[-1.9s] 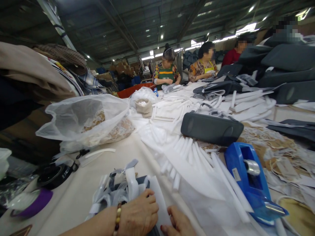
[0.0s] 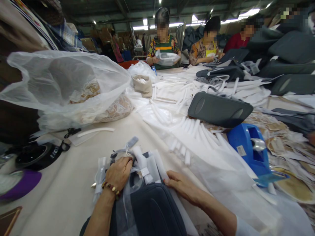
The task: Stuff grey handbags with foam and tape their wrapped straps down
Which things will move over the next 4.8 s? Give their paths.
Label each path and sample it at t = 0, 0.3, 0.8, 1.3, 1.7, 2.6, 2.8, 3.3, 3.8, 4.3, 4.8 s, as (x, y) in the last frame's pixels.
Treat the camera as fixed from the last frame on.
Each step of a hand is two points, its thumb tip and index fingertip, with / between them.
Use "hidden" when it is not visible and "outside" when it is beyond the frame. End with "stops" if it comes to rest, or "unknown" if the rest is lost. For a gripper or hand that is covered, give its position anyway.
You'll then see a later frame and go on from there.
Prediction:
grey handbag with wrapped straps: (140, 210) (142, 210) (142, 203) (141, 204) (139, 201) (132, 198) (131, 197) (132, 194) (139, 203) (141, 202) (141, 202)
white foam strip: (170, 187) (173, 192) (171, 186) (169, 182) (163, 176) (157, 174) (155, 173) (156, 173) (157, 175) (159, 178) (169, 189)
right hand: (165, 179)/(166, 181) (188, 207)/(178, 196) (176, 204)/(175, 213) (171, 202)/(172, 210) (164, 177)/(162, 165) (156, 162)/(156, 159) (154, 163)/(153, 162) (153, 163)/(151, 168) unknown

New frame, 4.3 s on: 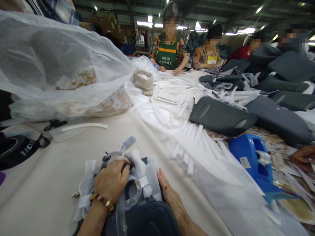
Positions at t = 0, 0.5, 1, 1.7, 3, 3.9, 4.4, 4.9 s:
grey handbag with wrapped straps: (135, 220) (135, 220) (134, 219) (134, 219) (129, 221) outside (119, 230) outside
white foam strip: (157, 190) (167, 204) (165, 200) (166, 199) (158, 184) (166, 194) (161, 179) (161, 179)
white foam strip: (204, 157) (204, 157) (204, 157) (204, 157) (204, 157) (204, 157) (204, 157) (206, 167)
left hand: (125, 165)/(127, 166) (124, 164)/(126, 164) (124, 164)/(125, 164) (123, 164)/(126, 164) (126, 165)/(128, 166) outside/(168, 222) (172, 189)/(177, 179) (197, 165)/(203, 149)
right hand: (161, 187)/(154, 173) (187, 232)/(174, 217) (178, 219)/(167, 216) (165, 221)/(168, 225) outside/(160, 188) outside/(171, 195) (143, 211)/(141, 195) unknown

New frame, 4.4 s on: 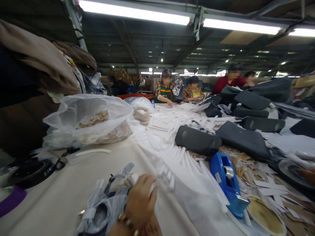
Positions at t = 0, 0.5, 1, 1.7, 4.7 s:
grey handbag with wrapped straps: (111, 226) outside outside outside (77, 233)
white foam strip: (183, 176) (183, 182) outside outside (79, 219)
left hand: (150, 190)/(155, 185) (172, 176)/(178, 164) outside outside (85, 220)/(78, 226)

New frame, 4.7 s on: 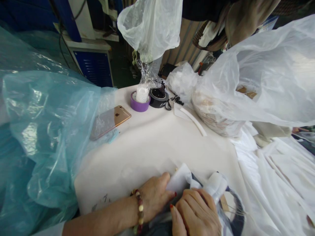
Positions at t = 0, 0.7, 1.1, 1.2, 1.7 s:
grey handbag with wrapped straps: (180, 226) outside outside outside outside
white foam strip: (172, 189) (151, 214) (141, 219) (143, 216) (149, 209)
left hand: (174, 195)/(167, 192) (178, 198)/(178, 197) (164, 196)/(168, 201) (146, 203)/(160, 203) (143, 221)/(138, 235)
right hand: (177, 203)/(176, 218) (172, 202)/(171, 208) (166, 199)/(170, 177) (165, 200)/(170, 178) (166, 200)/(168, 181)

